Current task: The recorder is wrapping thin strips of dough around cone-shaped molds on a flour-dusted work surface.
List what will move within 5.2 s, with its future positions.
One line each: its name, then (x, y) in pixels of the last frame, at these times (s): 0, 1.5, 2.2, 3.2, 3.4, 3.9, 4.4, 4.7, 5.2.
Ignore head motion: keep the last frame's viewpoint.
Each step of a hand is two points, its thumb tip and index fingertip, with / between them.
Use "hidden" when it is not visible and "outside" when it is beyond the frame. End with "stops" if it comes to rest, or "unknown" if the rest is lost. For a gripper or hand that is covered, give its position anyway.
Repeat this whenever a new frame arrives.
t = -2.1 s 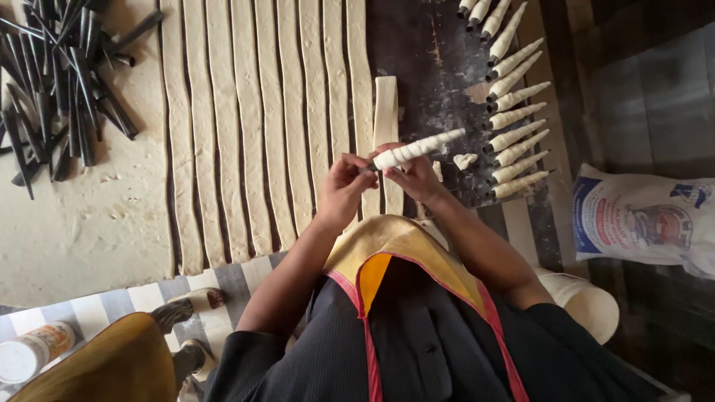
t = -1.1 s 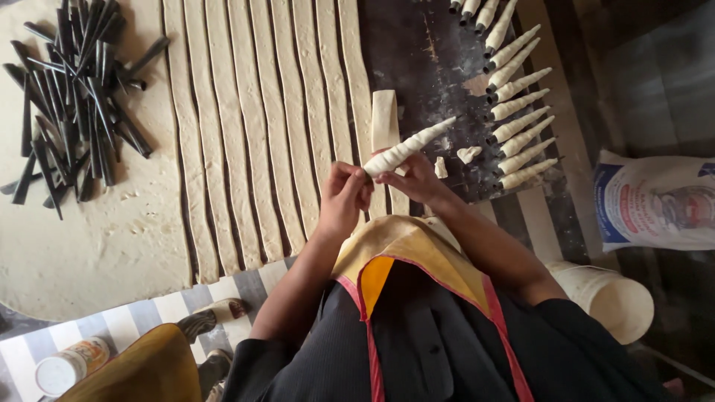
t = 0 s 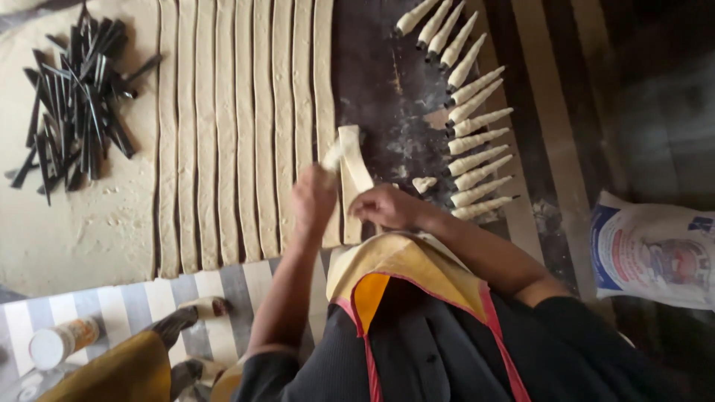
dough-wrapped cone mold: (334, 156) hidden hidden hidden hidden hidden hidden (436, 8) (436, 8)
dark metal cone mold: hidden hidden hidden hidden (182, 129) (378, 191) (377, 204) (376, 222) (366, 220)
long dough strip: (356, 165) (380, 177) (386, 143) (396, 180) (407, 175) (397, 161) (373, 171) (365, 179) (354, 183)
left hand: (328, 172)/(324, 177) (377, 79)/(371, 52) (333, 218)/(334, 213) (172, 142)/(159, 134) (185, 150)/(177, 141) (361, 204)/(362, 191) (365, 223)/(363, 211) (367, 237)/(379, 231) (356, 235)/(366, 223)
right hand: (358, 214)/(352, 212) (405, 200)/(403, 180) (412, 135)/(407, 128) (431, 175)/(415, 166) (430, 175)/(420, 170) (402, 174)/(396, 167) (396, 184)/(389, 185) (391, 184)/(379, 181) (380, 176)/(373, 176)

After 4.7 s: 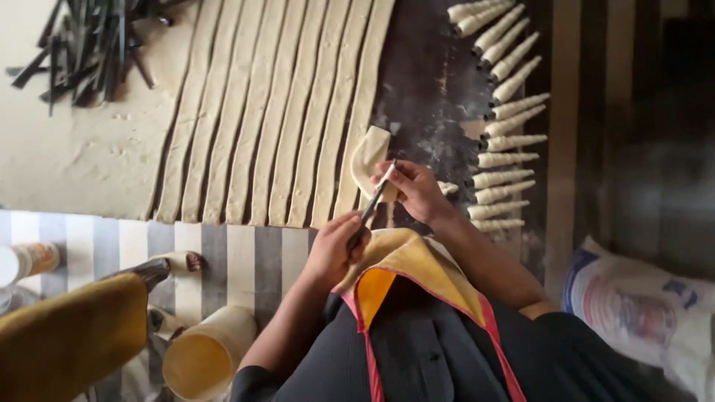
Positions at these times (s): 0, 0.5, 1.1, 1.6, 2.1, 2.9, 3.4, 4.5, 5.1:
dark metal cone mold: (371, 207) (362, 203) (361, 192) (369, 170) (370, 164) (394, 168) (393, 155) (408, 173) (414, 174)
long dough strip: (369, 162) (357, 165) (352, 161) (364, 154) (384, 145) (383, 149) (386, 146) (394, 149) (393, 147)
left hand: (359, 220)/(372, 217) (350, 214)/(361, 205) (348, 205)/(354, 193) (349, 188)/(343, 188) (355, 191)/(354, 182) (364, 185)/(366, 184) (363, 172)/(366, 171) stops
right hand: (393, 172)/(382, 167) (384, 162)/(377, 162) (373, 166)/(362, 159) (369, 173)/(359, 170) (373, 168)/(365, 170) (390, 170)/(387, 158) (384, 163)/(379, 152) (380, 180)/(384, 163) (381, 184)/(384, 164)

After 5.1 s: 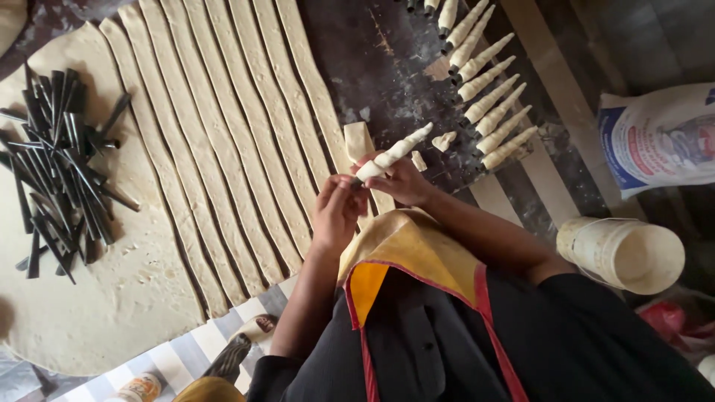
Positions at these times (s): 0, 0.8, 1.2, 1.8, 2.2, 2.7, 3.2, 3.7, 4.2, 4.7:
dark metal cone mold: (391, 156) (386, 133) (381, 137) (381, 138) (375, 139) (351, 161) (339, 156) (353, 126) outside hidden
long dough strip: (359, 144) (352, 150) (344, 162) (349, 163) (354, 158) (356, 166) (358, 174) (370, 192) (358, 185) (355, 167)
left hand: (346, 186)/(347, 182) (342, 169)/(343, 172) (350, 178)/(346, 176) (352, 177)/(349, 175) (347, 181)/(345, 179) (355, 183)/(336, 166) (338, 173)/(325, 164) (355, 150)/(336, 134) (342, 1)/outside (318, 141)/(309, 132)
right hand: (366, 183)/(360, 163) (367, 168)/(354, 149) (361, 172)/(352, 158) (365, 174)/(355, 164) (361, 177)/(355, 171) (352, 203)/(346, 192) (346, 178)/(339, 165) (356, 163)/(349, 161) (382, 144)/(378, 135) (371, 168)/(363, 146)

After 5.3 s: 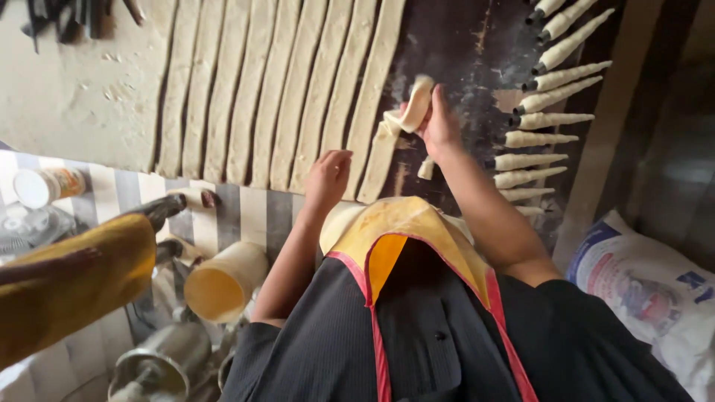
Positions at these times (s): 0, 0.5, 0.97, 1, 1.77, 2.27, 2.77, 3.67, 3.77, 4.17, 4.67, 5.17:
dark metal cone mold: hidden hidden hidden hidden outside (352, 80) (348, 104) (397, 141) (380, 130) (415, 158) (408, 111) (392, 154)
long dough strip: (410, 112) (416, 139) (428, 159) (427, 160) (491, 119) (448, 102) (406, 85) (428, 87) (426, 88) (428, 97) (438, 99) (426, 107)
left hand: (349, 160)/(351, 154) (255, 102)/(257, 99) (141, 15)/outside (135, 7)/outside outside (335, 120)/(332, 101) (341, 146)/(339, 126) (388, 164)/(392, 139) (386, 159)/(387, 139) (395, 167)/(402, 149) (388, 137)/(390, 122) (366, 165)/(372, 149)
right hand: (437, 88)/(419, 91) (427, 131)/(417, 124) (447, 145)/(438, 140) (446, 146)/(438, 142) (514, 111)/(508, 102) (465, 89)/(470, 92) (388, 135)/(394, 133) (411, 147)/(406, 140) (410, 148)/(405, 140) (419, 148)/(403, 140) (405, 147)/(399, 139) (415, 151)/(410, 138)

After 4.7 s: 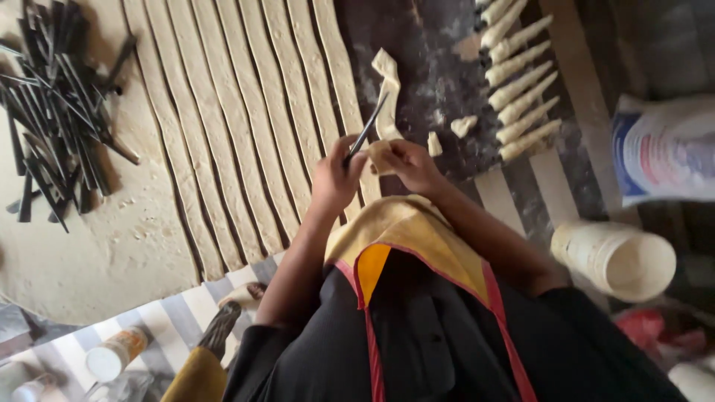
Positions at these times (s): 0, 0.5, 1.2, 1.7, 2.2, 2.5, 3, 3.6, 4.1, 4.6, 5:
dark metal cone mold: (366, 130) (374, 171) (366, 172) (367, 168) (368, 167) (375, 160) (383, 161) (389, 156) (394, 154) stops
left hand: (362, 159)/(358, 146) (356, 192)/(355, 175) (358, 196)/(359, 186) (356, 191)/(355, 177) (355, 186)/(354, 174) (346, 182)/(351, 174) (346, 176)/(351, 176) (349, 173)/(354, 170) (351, 169)/(357, 167) (350, 169)/(354, 168) (347, 175)/(351, 175)
right hand: (382, 159)/(375, 155) (393, 157)/(383, 150) (386, 146)/(376, 135) (383, 150)/(373, 145) (381, 153)/(373, 148) (383, 155)/(375, 147) (384, 163)/(377, 151) (384, 163)/(376, 150) (381, 167)/(374, 151) (378, 169)/(370, 151) (373, 176)/(366, 157)

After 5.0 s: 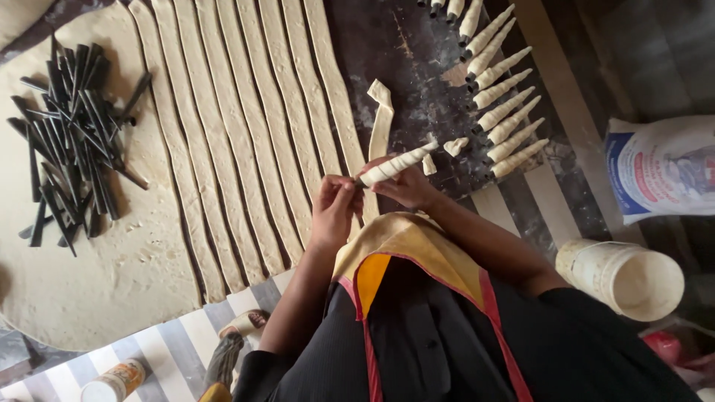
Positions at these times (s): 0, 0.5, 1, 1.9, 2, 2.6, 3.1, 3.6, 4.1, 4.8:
dark metal cone mold: (395, 165) (401, 162) (405, 163) (401, 154) (404, 156) (404, 160) (397, 152) (364, 168) (344, 168) (404, 110)
long dough strip: (381, 125) (380, 127) (383, 210) (378, 205) (385, 204) (381, 203) (373, 211) (371, 225) (364, 214) (376, 226)
left hand: (347, 185)/(351, 185) (347, 184)/(348, 178) (362, 187)/(360, 180) (359, 185)/(357, 182) (358, 184)/(359, 180) (358, 179)/(358, 179) (363, 184)/(360, 181) (368, 192)/(357, 176) (341, 185)/(328, 176) (396, 131)/(390, 117)
right hand: (372, 186)/(366, 168) (376, 181)/(372, 170) (379, 190)/(369, 169) (375, 182)/(369, 167) (375, 182)/(369, 167) (375, 184)/(369, 169) (373, 184)/(369, 172) (363, 212)/(359, 200) (348, 197)/(337, 188) (420, 168)/(413, 161)

